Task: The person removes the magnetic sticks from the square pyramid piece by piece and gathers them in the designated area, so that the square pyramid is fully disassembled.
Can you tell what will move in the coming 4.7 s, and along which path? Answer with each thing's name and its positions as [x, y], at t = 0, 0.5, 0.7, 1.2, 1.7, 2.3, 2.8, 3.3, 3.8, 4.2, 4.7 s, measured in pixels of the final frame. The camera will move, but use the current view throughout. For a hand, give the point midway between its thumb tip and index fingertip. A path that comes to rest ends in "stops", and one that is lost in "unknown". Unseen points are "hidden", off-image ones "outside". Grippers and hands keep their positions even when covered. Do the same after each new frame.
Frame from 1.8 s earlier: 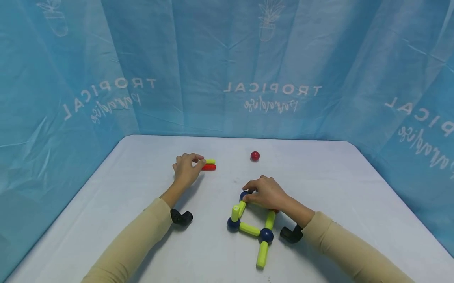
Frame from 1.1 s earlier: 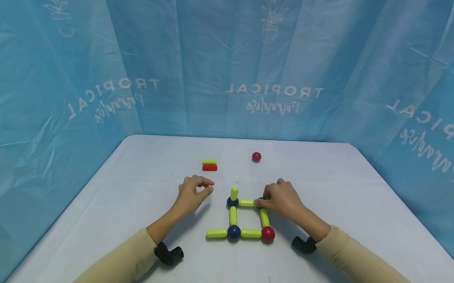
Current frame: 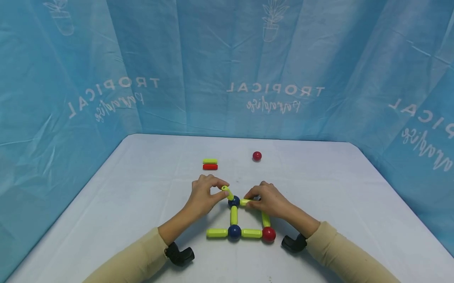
yellow-green magnetic stick: [228, 193] [221, 201] [221, 201] [221, 201] [221, 202] [204, 173] [209, 170] stops
blue magnetic ball: [258, 199] hidden hidden hidden hidden hidden hidden hidden hidden hidden [269, 203]
left hand: [224, 189] [212, 199] [213, 199] [213, 200] [214, 200] [197, 173] [201, 169] [201, 166] [207, 181] [212, 208] [215, 224]
right hand: [240, 203] [240, 202] [233, 198] [229, 201] [229, 201] [229, 201] [229, 201] [230, 200] [233, 196] [235, 207] [230, 226]

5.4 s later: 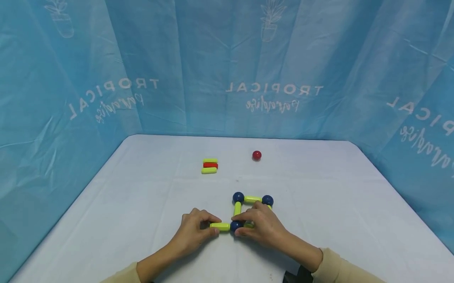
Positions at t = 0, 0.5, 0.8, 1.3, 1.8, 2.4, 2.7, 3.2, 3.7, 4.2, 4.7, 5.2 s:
yellow-green magnetic stick: [220, 226] [207, 222] [201, 197] [208, 174] stops
left hand: [216, 226] [204, 219] [198, 196] [203, 174] [205, 173] [204, 171] [218, 198] [232, 221] stops

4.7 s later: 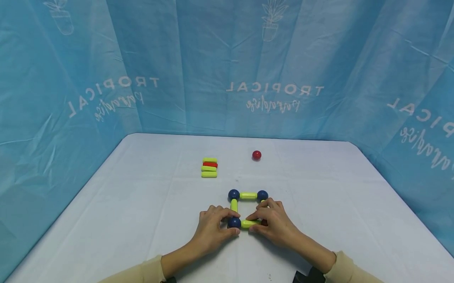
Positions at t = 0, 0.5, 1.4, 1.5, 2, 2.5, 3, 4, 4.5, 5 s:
yellow-green magnetic stick: [234, 207] [234, 207] [231, 207] [231, 206] [226, 204] [226, 202] [235, 203] [239, 202] [244, 201] [245, 203]
yellow-green magnetic stick: hidden hidden [264, 203] [264, 203] [272, 207] [273, 213] [278, 211] [287, 207] [293, 207] [294, 210]
yellow-green magnetic stick: [250, 224] [250, 225] [252, 225] [254, 226] [267, 233] [268, 233] [278, 235] [280, 233] [285, 232] [286, 234]
blue magnetic ball: [234, 224] [234, 225] [227, 224] [225, 221] [211, 207] [212, 204] [221, 205] [225, 204] [216, 184] [240, 157]
blue magnetic ball: [233, 195] [233, 196] [233, 196] [234, 194] [239, 199] [241, 199] [249, 198] [252, 198] [257, 198] [257, 201]
blue magnetic ball: [262, 196] [261, 196] [262, 196] [263, 196] [268, 200] [275, 200] [280, 201] [282, 199] [288, 199] [289, 201]
left hand: [235, 223] [234, 224] [227, 223] [225, 221] [208, 208] [209, 203] [219, 203] [224, 203] [215, 181] [236, 155]
right hand: [243, 224] [242, 225] [246, 225] [247, 226] [259, 233] [248, 212] [231, 196] [235, 202] [240, 200] [240, 201]

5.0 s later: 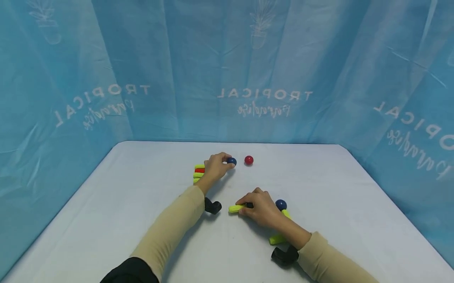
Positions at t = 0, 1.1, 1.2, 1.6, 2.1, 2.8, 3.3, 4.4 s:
yellow-green magnetic stick: [237, 208] [236, 210] [237, 210] [237, 210] [236, 210] [236, 208] [236, 208] [183, 167]
left hand: [228, 160] [232, 160] [232, 159] [227, 156] [224, 188] [231, 207] [232, 208] [179, 167]
right hand: [232, 207] [232, 208] [232, 207] [241, 204] [244, 206] stops

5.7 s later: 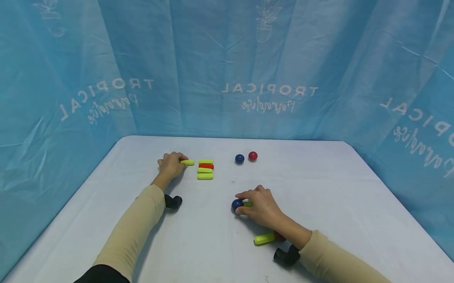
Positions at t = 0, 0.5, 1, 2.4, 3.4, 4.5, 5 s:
blue magnetic ball: [238, 206] [237, 206] [237, 206] [232, 208] [225, 161] [229, 160] [229, 160]
left hand: [182, 162] [182, 163] [181, 155] [232, 207] [224, 159] stops
right hand: [232, 203] [246, 204] [247, 206] [243, 209] [244, 208] [245, 208] [246, 204]

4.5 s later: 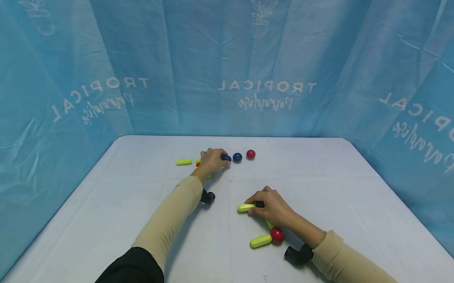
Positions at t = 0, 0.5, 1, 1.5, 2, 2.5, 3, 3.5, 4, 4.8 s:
yellow-green magnetic stick: [246, 208] [246, 209] [247, 209] [247, 209] [247, 209] [248, 208] [239, 206] [192, 177] [182, 166] [183, 167]
yellow-green magnetic stick: [260, 241] [261, 242] [261, 242] [261, 242] [261, 242] [261, 242] [263, 242] [266, 243] [275, 244] [277, 241]
blue magnetic ball: [260, 204] [260, 204] [261, 205] [261, 205] [261, 205] [262, 205] [262, 206] [260, 206] [250, 211] [246, 215]
left hand: [224, 159] [224, 159] [224, 159] [221, 156] [241, 205] [244, 208] [234, 205] [189, 177] [179, 166] [178, 166]
right hand: [242, 208] [244, 204] [253, 204] [253, 204] [253, 204] [254, 204] [254, 204] [252, 205] [243, 209] [254, 214]

